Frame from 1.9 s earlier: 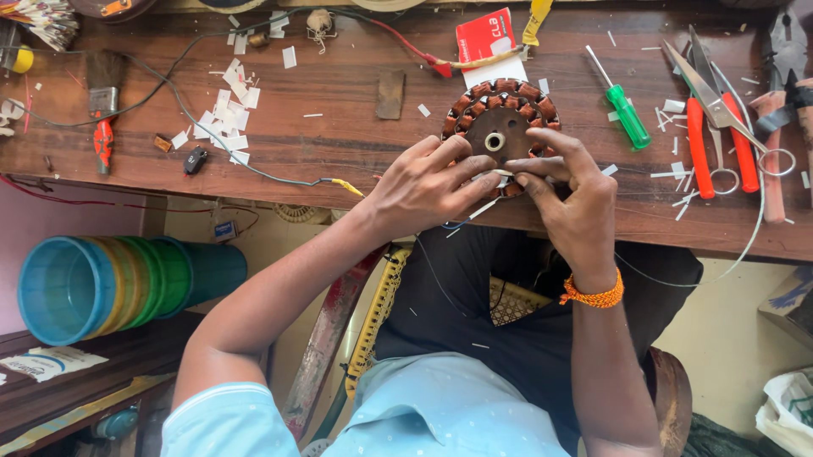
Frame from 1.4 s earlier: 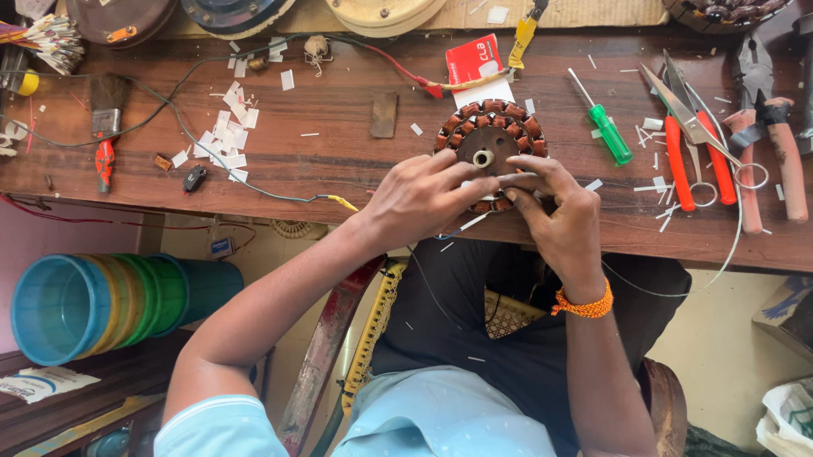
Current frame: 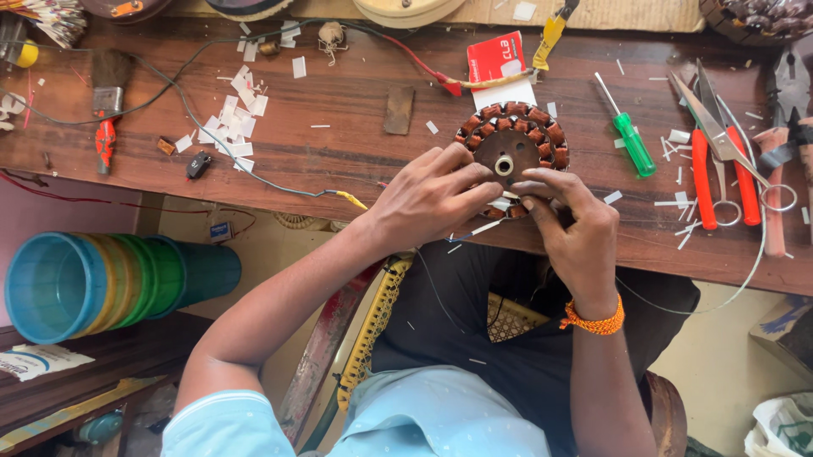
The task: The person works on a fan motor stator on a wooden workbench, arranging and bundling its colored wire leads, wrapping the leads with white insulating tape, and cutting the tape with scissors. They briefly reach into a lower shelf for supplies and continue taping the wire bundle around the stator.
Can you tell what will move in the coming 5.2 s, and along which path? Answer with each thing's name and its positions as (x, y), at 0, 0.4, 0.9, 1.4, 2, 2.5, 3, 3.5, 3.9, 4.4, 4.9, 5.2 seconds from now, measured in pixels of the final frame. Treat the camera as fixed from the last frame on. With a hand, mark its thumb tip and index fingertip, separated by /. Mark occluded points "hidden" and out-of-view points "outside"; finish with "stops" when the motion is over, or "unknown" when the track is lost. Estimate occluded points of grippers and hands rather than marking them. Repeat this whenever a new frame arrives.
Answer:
left hand: (485, 216)/(500, 186) (473, 206)/(497, 185) (486, 210)/(510, 185) (513, 213)/(511, 187) (503, 215)/(510, 194) (487, 212)/(504, 187) (502, 205)/(506, 192) (499, 201)/(509, 182) (501, 207)/(504, 191) (500, 202)/(504, 184) (496, 210)/(505, 196) (499, 212)/(504, 203)
right hand: (525, 197)/(529, 170) (525, 197)/(529, 170) (524, 199)/(531, 169) (524, 201)/(535, 170) (561, 174)/(618, 121) (554, 180)/(585, 145) (529, 220)/(536, 202) (516, 209)/(520, 197) (520, 201)/(534, 168) (516, 201)/(528, 180) (531, 199)/(523, 183) (526, 199)/(521, 184)

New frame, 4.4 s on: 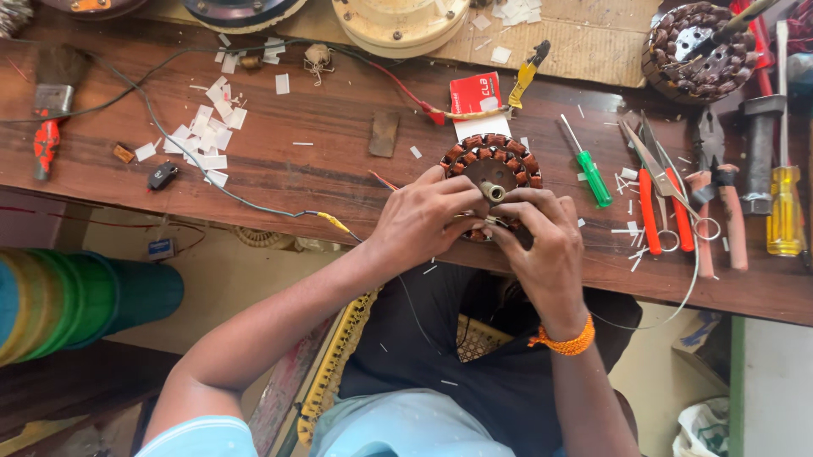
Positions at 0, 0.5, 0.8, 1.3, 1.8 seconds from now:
left hand: (475, 227)/(479, 210) (472, 234)/(481, 221) (473, 236)/(479, 227) (468, 238)/(478, 223) (450, 242)/(472, 228)
right hand: (490, 226)/(501, 207) (503, 224)/(497, 210) (498, 224)/(494, 211) (489, 234)/(491, 217) (481, 239)/(487, 219)

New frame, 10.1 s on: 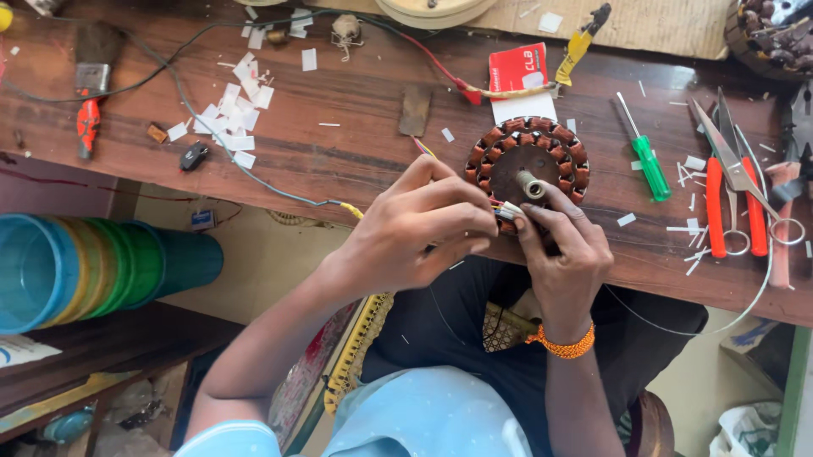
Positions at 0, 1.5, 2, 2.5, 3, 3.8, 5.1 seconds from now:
white cable tie: hidden outside outside (554, 332) (510, 259) (490, 254) (527, 186)
left hand: (482, 245)/(496, 225) (513, 227)/(520, 212) (517, 225)/(517, 213) (512, 225)/(515, 214) (507, 223)/(515, 211) (504, 220)/(508, 211) (506, 223)/(523, 209)
right hand: (519, 218)/(530, 207) (539, 227)/(547, 205) (567, 241)/(577, 216) outside (515, 298)/(539, 291) (490, 280)/(568, 239) (534, 213)/(545, 203)

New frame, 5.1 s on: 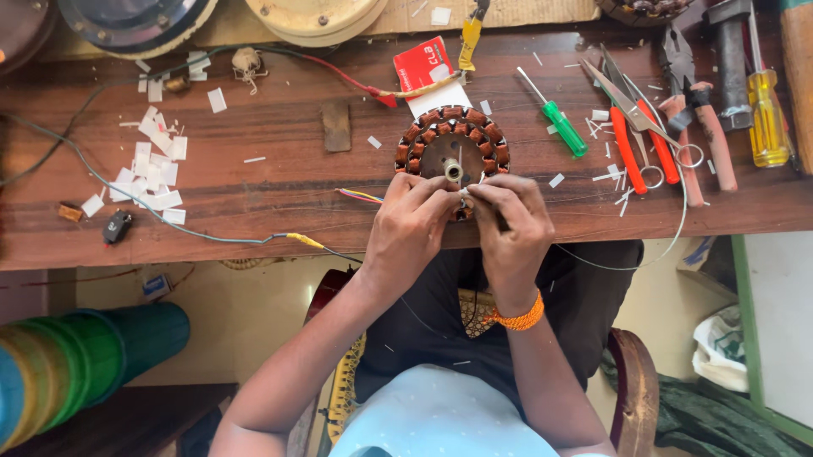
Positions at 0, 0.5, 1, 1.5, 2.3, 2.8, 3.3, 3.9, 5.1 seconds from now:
white cable tie: (461, 171) (469, 156) (464, 156) hidden hidden hidden hidden hidden hidden
left hand: (450, 212)/(460, 194) (466, 208)/(460, 197) stops
right hand: (472, 196)/(478, 184) (484, 168)/(484, 152) (491, 151)/(469, 140) (515, 189)/(494, 172) (487, 191)/(472, 181) (496, 195)/(474, 178) (496, 208)/(473, 193) (485, 162)/(486, 160) (491, 188)/(487, 175)

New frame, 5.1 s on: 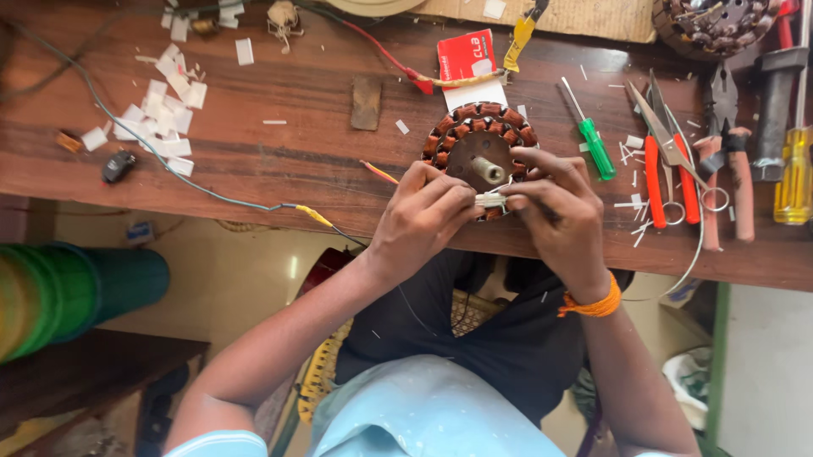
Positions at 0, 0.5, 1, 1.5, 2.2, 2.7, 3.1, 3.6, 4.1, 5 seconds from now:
white cable tie: hidden (473, 180) (479, 211) (472, 183) (484, 195) (492, 189) (482, 178) (482, 175) (482, 172) (503, 195)
left hand: (476, 211)/(473, 197) (472, 205)/(469, 174) (471, 211)/(478, 183) (448, 204)/(462, 183) (462, 207)/(467, 187) (469, 208)/(478, 180) (477, 195)/(469, 180) (479, 200)/(474, 191) (474, 196)/(475, 178) (477, 206)/(479, 194)
right hand: (511, 194)/(511, 181) (519, 182)/(551, 126) (528, 200)/(533, 160) (547, 184)/(541, 171) (504, 207)/(498, 189) (489, 203)/(492, 187) (486, 188)/(495, 170) (502, 165)/(504, 173) (488, 179)/(493, 172) (522, 173)/(509, 172)

